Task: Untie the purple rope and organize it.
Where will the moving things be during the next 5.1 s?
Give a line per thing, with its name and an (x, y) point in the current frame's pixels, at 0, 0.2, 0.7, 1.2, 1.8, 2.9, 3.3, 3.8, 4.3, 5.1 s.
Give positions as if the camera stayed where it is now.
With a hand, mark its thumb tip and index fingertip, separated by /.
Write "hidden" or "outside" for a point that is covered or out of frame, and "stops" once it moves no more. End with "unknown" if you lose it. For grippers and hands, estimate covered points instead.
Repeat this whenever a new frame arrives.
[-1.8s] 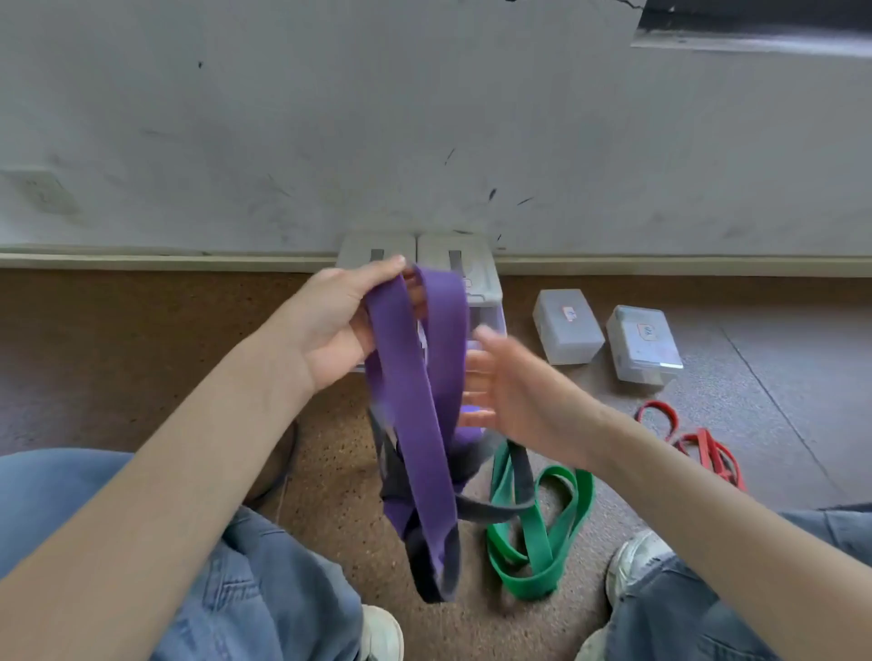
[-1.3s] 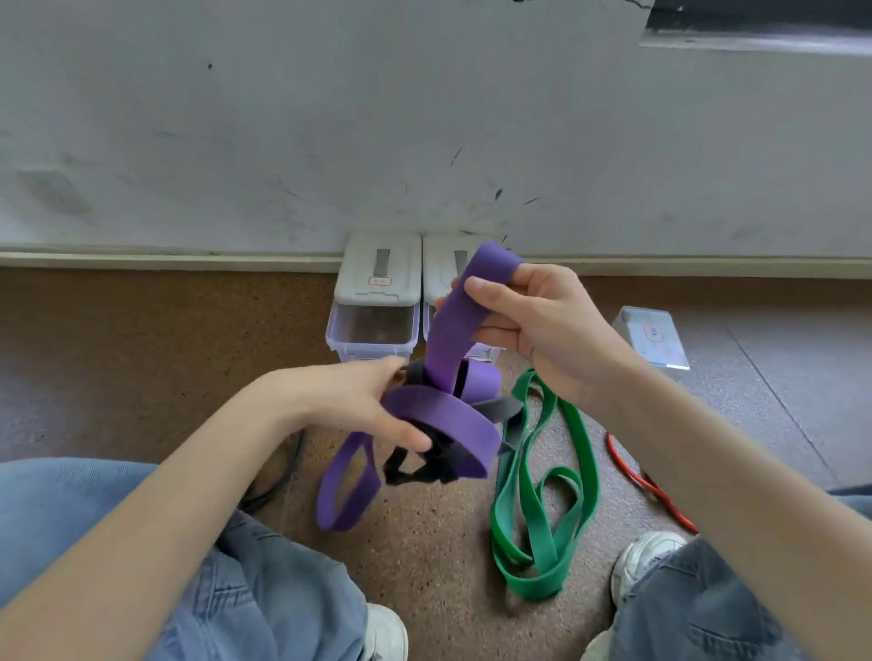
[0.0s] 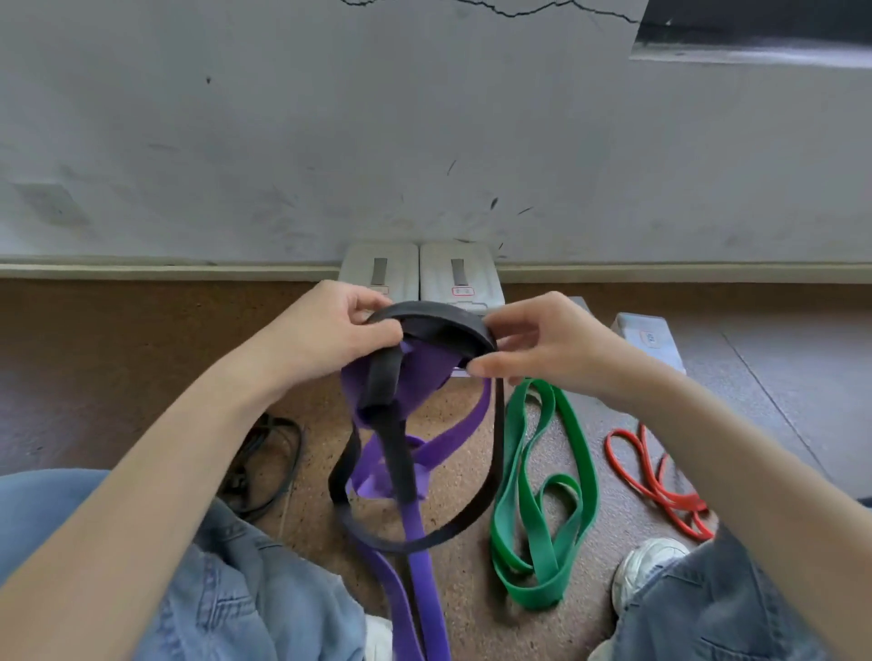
purple resistance band: (402, 457) (435, 445) (443, 490) (498, 459) (437, 439) (423, 424) (448, 463) (463, 419) (455, 493) (429, 465)
black resistance band: (395, 409) (416, 384) (410, 408) (476, 377) (433, 385) (461, 424) (480, 396) (519, 351) (468, 378) (485, 364)
left hand: (401, 328)/(413, 324) (396, 386)/(422, 363) (410, 335)/(416, 344) (375, 368)/(358, 381) (382, 303)/(411, 307) (426, 318)/(435, 319) (466, 368)/(450, 310) (425, 388)/(413, 323) (438, 262)/(434, 304) (453, 273)/(452, 317)
right hand: (464, 368)/(460, 347) (481, 347)/(478, 337) (460, 339)/(450, 338) (530, 280)/(524, 297) (509, 293)/(507, 299) (439, 416)/(422, 355) (485, 346)/(484, 372) (565, 269)/(600, 292) (513, 342)/(524, 401) (510, 329)/(505, 321)

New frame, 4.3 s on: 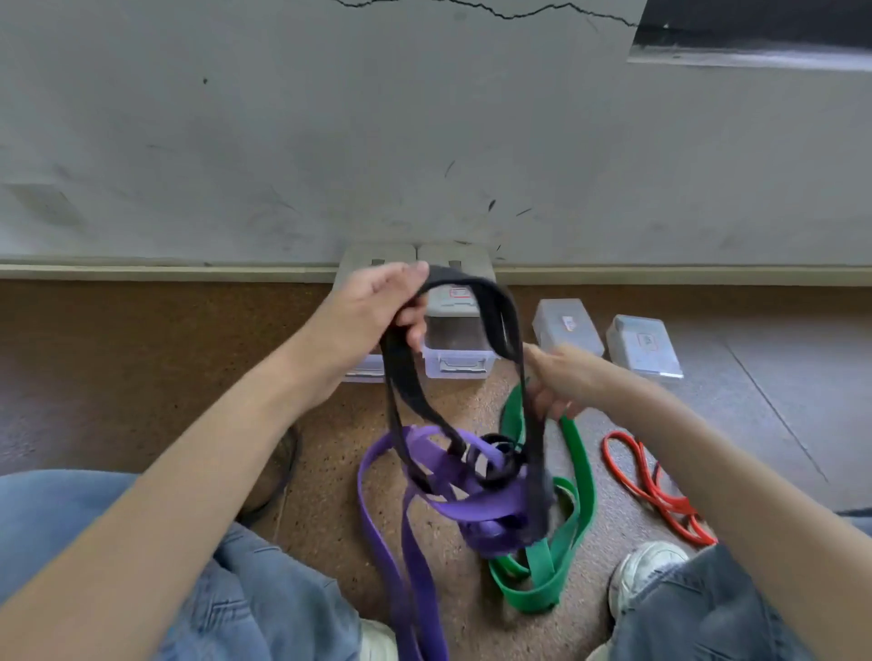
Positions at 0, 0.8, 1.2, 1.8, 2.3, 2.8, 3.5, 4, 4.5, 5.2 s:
purple resistance band: (450, 497) (422, 470) (360, 506) (427, 515) (400, 431) (412, 482) (470, 420) (443, 404) (499, 410) (500, 385)
black resistance band: (463, 382) (480, 367) (387, 383) (419, 370) (401, 342) (442, 365) (514, 325) (495, 397) (467, 383) (474, 454)
left hand: (432, 265)/(428, 307) (447, 276)/(446, 320) (442, 270)/(428, 305) (389, 245)/(396, 274) (375, 239)/(386, 256) (445, 248)/(456, 278) (455, 426)/(470, 360) (454, 248)/(472, 279) (467, 418)/(454, 371) (382, 299)/(395, 250)
right hand: (509, 345)/(520, 405) (505, 332)/(501, 324) (453, 432)/(440, 432) (425, 450)/(442, 450) (444, 409)/(438, 407) (432, 399)/(429, 393) (517, 263)/(512, 283) (500, 291)/(446, 350) (477, 326)/(473, 333) (482, 377)/(482, 379)

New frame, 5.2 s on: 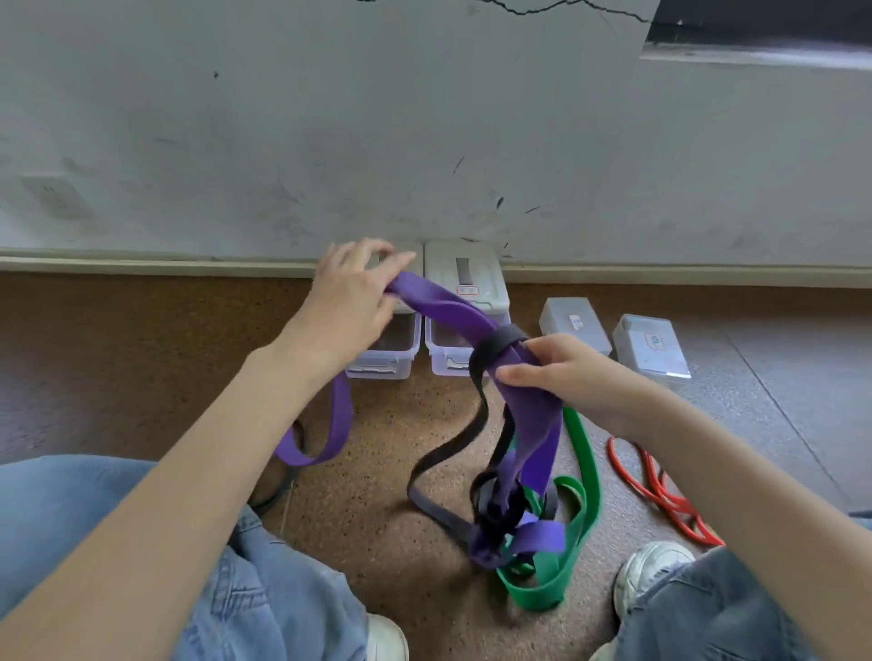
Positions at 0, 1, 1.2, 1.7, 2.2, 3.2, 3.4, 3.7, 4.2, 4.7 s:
purple resistance band: (511, 382) (528, 404) (519, 365) (409, 394) (466, 377) (502, 454) (501, 406) (425, 396) (425, 366) (407, 370)
black resistance band: (484, 450) (486, 502) (505, 505) (514, 436) (494, 427) (566, 402) (560, 394) (490, 371) (453, 360) (459, 399)
left hand: (394, 294)/(407, 245) (530, 426)/(525, 359) (535, 395)/(536, 380) (411, 330)/(407, 370) (474, 316)/(469, 329) (510, 433)/(501, 385) (522, 422)/(504, 378) (455, 322)/(444, 314) (439, 292)/(445, 301) (405, 309)/(411, 314)
right hand: (493, 373)/(492, 375) (544, 257)/(561, 265) (561, 229)/(511, 268) (528, 359)/(521, 343) (534, 284)/(533, 327) (572, 238)/(559, 278) (546, 280)/(503, 280) (562, 316)/(561, 296) (477, 364)/(484, 344) (488, 408)/(506, 374)

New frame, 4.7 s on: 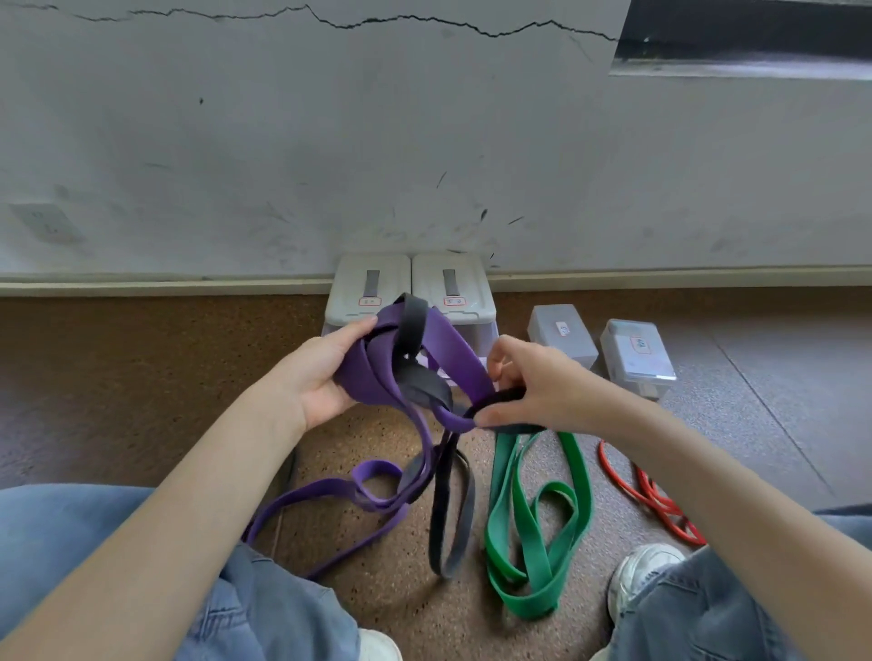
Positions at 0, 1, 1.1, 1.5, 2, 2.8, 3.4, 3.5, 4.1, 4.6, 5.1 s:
purple resistance band: (388, 382) (369, 506) (375, 499) (408, 524) (412, 516) (420, 540) (412, 548) (409, 545) (414, 543) (416, 548) (391, 501)
black resistance band: (439, 409) (413, 411) (414, 410) (481, 392) (451, 434) (475, 367) (466, 395) (449, 399) (459, 390) (471, 387) (462, 331)
left hand: (385, 322)/(392, 327) (415, 256)/(427, 274) (407, 253)/(414, 267) (483, 427)/(500, 416) (445, 293)/(465, 307) (474, 410)/(484, 420) (486, 430)/(490, 437) (465, 358)/(475, 376) (467, 393)/(428, 328) (465, 456)/(463, 472) (440, 287)/(446, 277)
right hand: (466, 416)/(483, 383) (421, 392)/(425, 368) (405, 417)/(409, 375) (484, 317)/(481, 318) (443, 382)/(423, 377) (564, 207)/(525, 249) (501, 275)/(482, 288) (530, 252)/(495, 271) (441, 346)/(449, 347) (519, 256)/(513, 261) (450, 361)/(452, 351)

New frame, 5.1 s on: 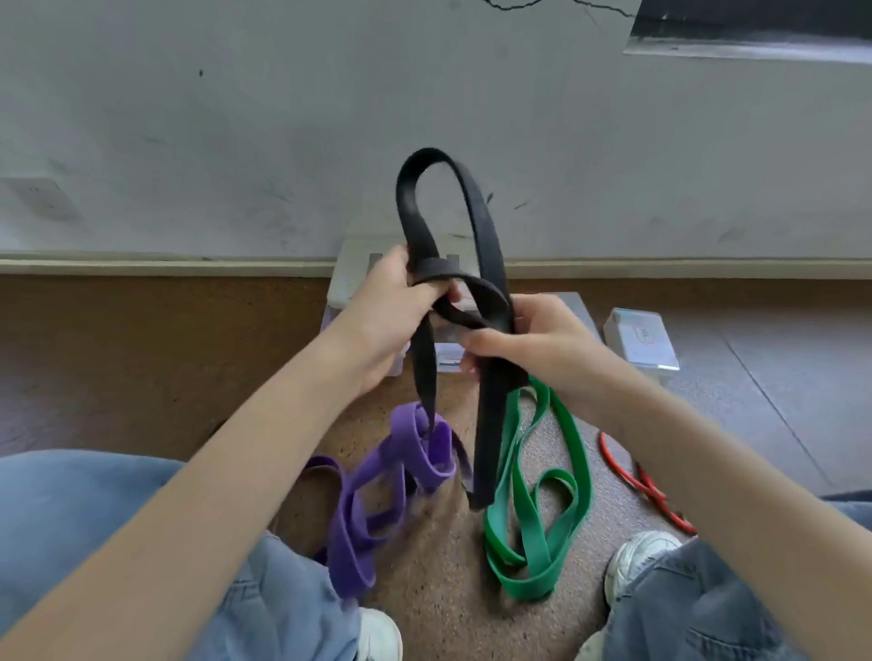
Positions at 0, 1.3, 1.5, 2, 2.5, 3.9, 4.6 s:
purple resistance band: (395, 484) (387, 533) (387, 533) (387, 533) (361, 530) (382, 546) (382, 546)
black resistance band: (470, 313) (523, 326) (524, 315) (494, 338) (424, 439) (513, 355) (471, 373)
left hand: (448, 268)/(455, 258) (490, 465)/(481, 408) (517, 493)/(523, 439) (511, 450)/(515, 450) (468, 307)/(467, 333) (504, 472)/(504, 489) (482, 315)/(498, 251)
right hand: (457, 344)/(460, 334) (527, 254)/(507, 231) (534, 233)/(514, 217) (503, 253)/(477, 257) (514, 429)/(521, 364) (586, 240)/(596, 242) (425, 426)/(406, 370)

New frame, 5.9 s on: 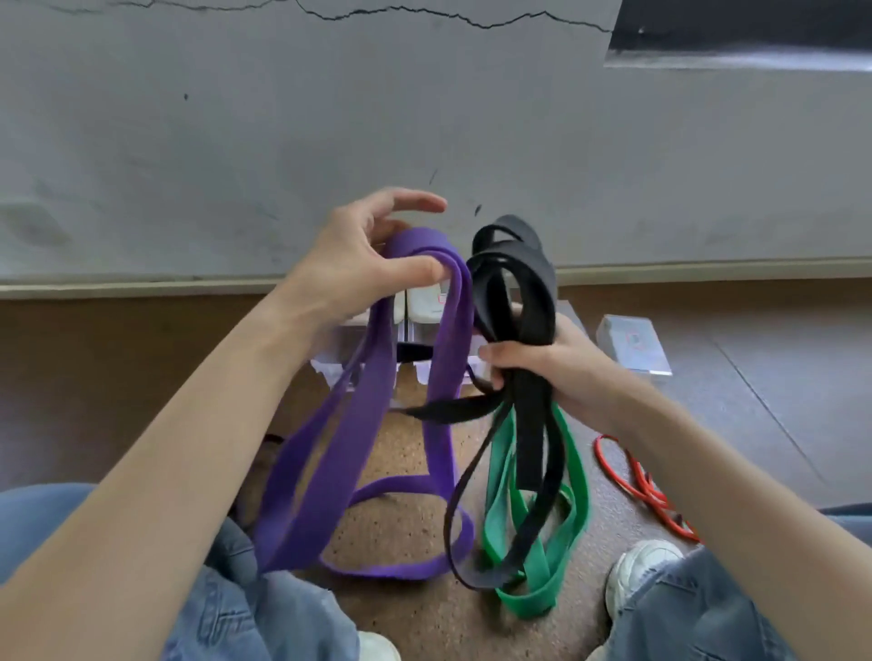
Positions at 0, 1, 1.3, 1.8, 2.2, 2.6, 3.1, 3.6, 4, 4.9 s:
purple resistance band: (371, 395) (418, 413) (383, 300) (370, 330) (394, 329) (401, 389) (363, 457) (402, 513) (387, 447) (380, 567)
black resistance band: (522, 361) (502, 349) (492, 413) (477, 407) (461, 415) (477, 386) (510, 353) (530, 336) (500, 409) (511, 348)
left hand: (451, 273)/(454, 207) (462, 378)/(466, 351) (402, 230)/(411, 233) (357, 236)/(382, 245) (384, 235)/(399, 235) (446, 396)/(448, 388) (382, 432)/(350, 437) (412, 483)/(420, 470) (419, 373)/(426, 382) (455, 474)/(454, 470)
right hand: (477, 364)/(479, 352) (448, 348)/(450, 318) (447, 434)/(442, 401) (453, 423)/(446, 391) (406, 441)/(392, 400) (425, 364)/(427, 342) (479, 363)/(474, 360) (493, 340)/(494, 331) (482, 426)/(480, 416) (480, 339)/(492, 323)

